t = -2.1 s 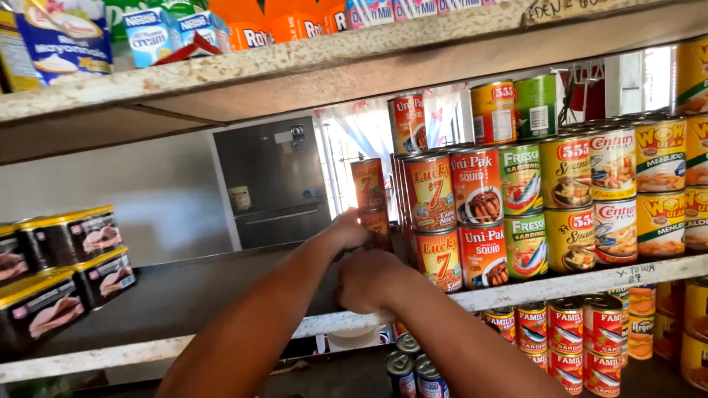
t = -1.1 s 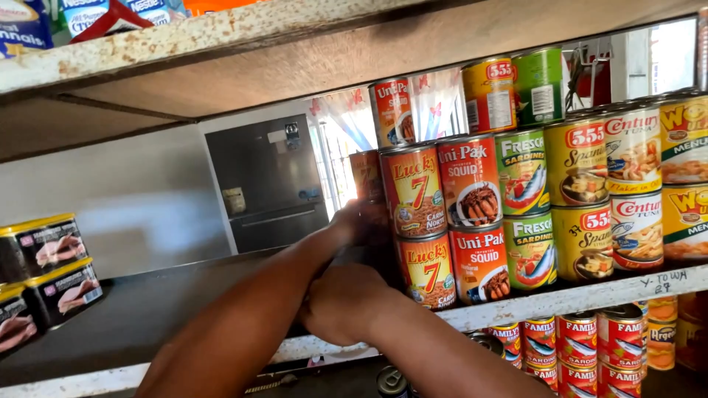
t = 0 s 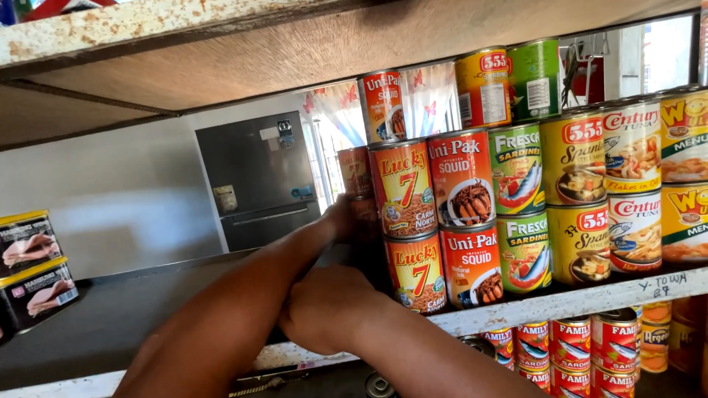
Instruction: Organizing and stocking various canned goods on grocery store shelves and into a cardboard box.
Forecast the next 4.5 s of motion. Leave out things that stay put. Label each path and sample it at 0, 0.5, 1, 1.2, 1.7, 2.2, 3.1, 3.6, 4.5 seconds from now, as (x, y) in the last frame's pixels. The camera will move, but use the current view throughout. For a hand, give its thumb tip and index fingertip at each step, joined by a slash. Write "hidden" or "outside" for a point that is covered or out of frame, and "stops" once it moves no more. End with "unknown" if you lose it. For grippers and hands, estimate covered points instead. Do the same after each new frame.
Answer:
small Lucky 7 can: (364, 214) (365, 216) (382, 219) stops
small Lucky 7 can: (356, 170) (358, 172) (371, 180) stops
left hand: (378, 233)/(361, 199) (371, 229)/(351, 206) (299, 256)/(296, 238) (230, 323)/(229, 315) outside/(183, 375) outside/(187, 375) outside outside outside
right hand: (280, 313)/(294, 322) (280, 306)/(306, 316) (313, 320)/(328, 308) (321, 319)/(333, 301) (327, 315)/(339, 305) (318, 323)/(346, 322) outside outside outside

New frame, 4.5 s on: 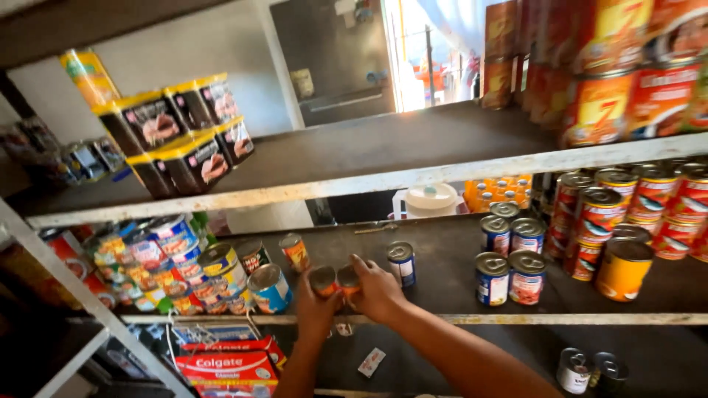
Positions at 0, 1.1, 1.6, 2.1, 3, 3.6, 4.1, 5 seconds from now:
small Lucky 7 can: (324, 283) (462, 116) (462, 117) (465, 117) (470, 114) (494, 90) (509, 80) (500, 84)
small Lucky 7 can: (351, 283) outside (490, 23) (491, 22) (511, 14) (508, 26) (523, 19) (505, 27)
left hand: (340, 292)/(310, 262) (482, 115)/(453, 87) (471, 128)/(460, 98) (474, 130)/(455, 98) (469, 128)/(456, 101) (486, 114)/(469, 101) (502, 104)/(489, 81) (481, 93)/(476, 88)
right hand: (351, 293)/(353, 252) (498, 19)/outside (453, 48)/outside (449, 82)/(473, 34) (464, 88)/(514, 29) (459, 150)/(467, 138) (455, 149)/(462, 137) (455, 143)/(465, 137)

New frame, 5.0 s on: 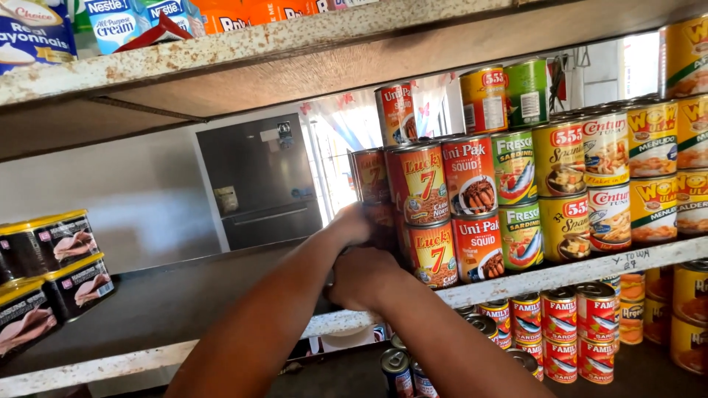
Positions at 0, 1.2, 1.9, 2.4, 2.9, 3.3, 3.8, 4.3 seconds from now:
small Lucky 7 can: (379, 223) (393, 233) stops
left hand: (372, 225)/(369, 220) (376, 225)/(367, 216) (267, 347)/(267, 336) outside outside outside outside outside
right hand: (329, 293)/(345, 282) (340, 292)/(348, 280) (311, 344)/(318, 338) outside outside outside outside outside

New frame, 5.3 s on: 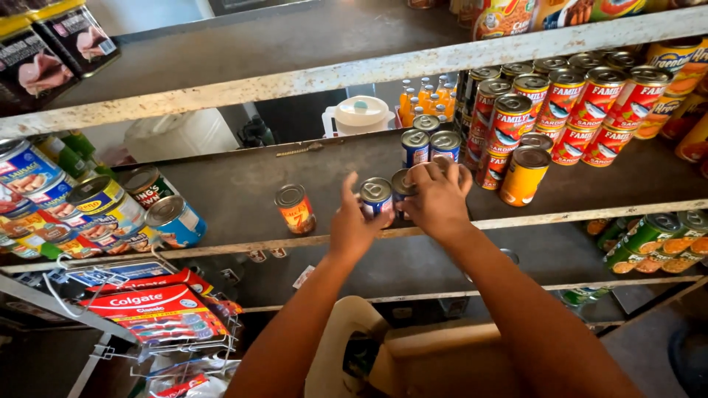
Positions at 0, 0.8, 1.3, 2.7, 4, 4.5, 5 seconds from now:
blue corned beef can: (376, 200) (374, 207) (375, 210) (382, 214) (338, 107) outside (363, 8)
blue corned beef can: (406, 191) (377, 164) (384, 164) (375, 169) outside outside outside
left hand: (393, 212)/(356, 175) (394, 219)/(360, 190) (388, 223)/(361, 192) (395, 227)/(368, 202) (370, 130)/(317, 73) (374, 3)/outside (369, 21)/outside
right hand: (403, 207)/(410, 178) (361, 178)/(392, 123) (355, 190)/(393, 160) (373, 202)/(374, 176) (302, 73)/(346, 3) outside outside

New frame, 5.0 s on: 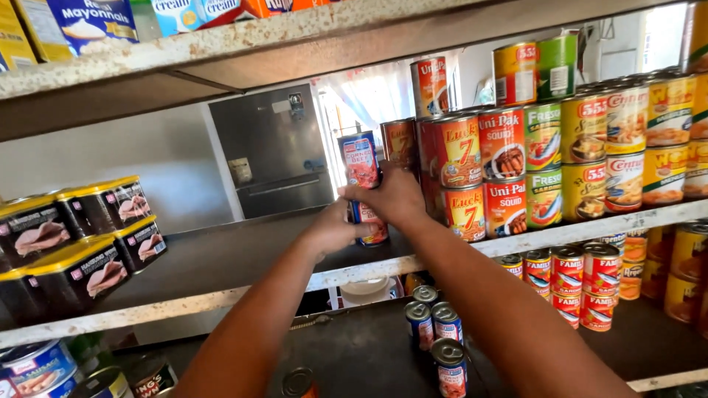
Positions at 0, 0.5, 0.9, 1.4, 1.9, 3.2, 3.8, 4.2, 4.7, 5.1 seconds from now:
blue corned beef can: (370, 219) (369, 223) (368, 222) (368, 222) (369, 212) (404, 196) (414, 208) stops
blue corned beef can: (360, 161) (358, 162) (357, 164) (359, 164) (361, 162) (397, 145) (407, 166) stops
left hand: (375, 230)/(362, 210) (361, 207)/(345, 179) (367, 217)/(347, 190) (361, 215)/(348, 189) (369, 208)/(355, 190) (404, 189)/(392, 174) (368, 191)/(365, 179) (422, 367)/(424, 349) (426, 352)/(410, 328) (433, 329)/(409, 310)
right hand: (343, 193)/(371, 179) (349, 183)/(367, 171) (350, 185)/(367, 175) (357, 181)/(385, 138) (367, 246)/(376, 239) (360, 252)/(373, 256) (378, 255)/(384, 246) (456, 352)/(464, 326) (440, 381)/(452, 352) (436, 385)/(453, 356)

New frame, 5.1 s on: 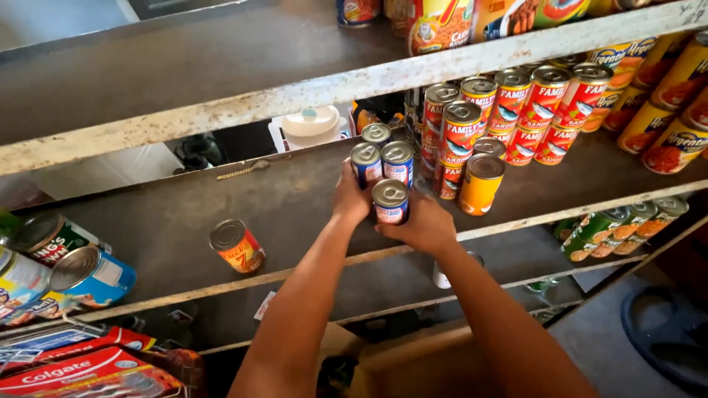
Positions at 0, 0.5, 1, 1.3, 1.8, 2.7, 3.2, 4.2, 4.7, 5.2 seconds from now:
blue corned beef can: (391, 203) (394, 208) (383, 175) (349, 183) (355, 182) (345, 190) (342, 190) (357, 108) outside outside
blue corned beef can: (366, 165) (346, 220) (345, 237) (342, 242) (341, 246) (341, 250) (340, 248) (338, 338) outside (307, 12)
left hand: (379, 177)/(354, 157) (360, 233)/(332, 198) (364, 244)/(338, 207) (365, 243)/(336, 207) (365, 245)/(341, 210) (362, 248)/(336, 208) (358, 247)/(338, 212) (366, 226)/(331, 157) (323, 26)/outside (312, 38)/outside
right hand: (378, 232)/(398, 203) (391, 239)/(395, 210) (368, 207)/(375, 179) (338, 216)/(349, 181) (354, 217)/(351, 181) (356, 218)/(338, 183) (347, 222)/(340, 196) (345, 190)/(352, 115) outside outside

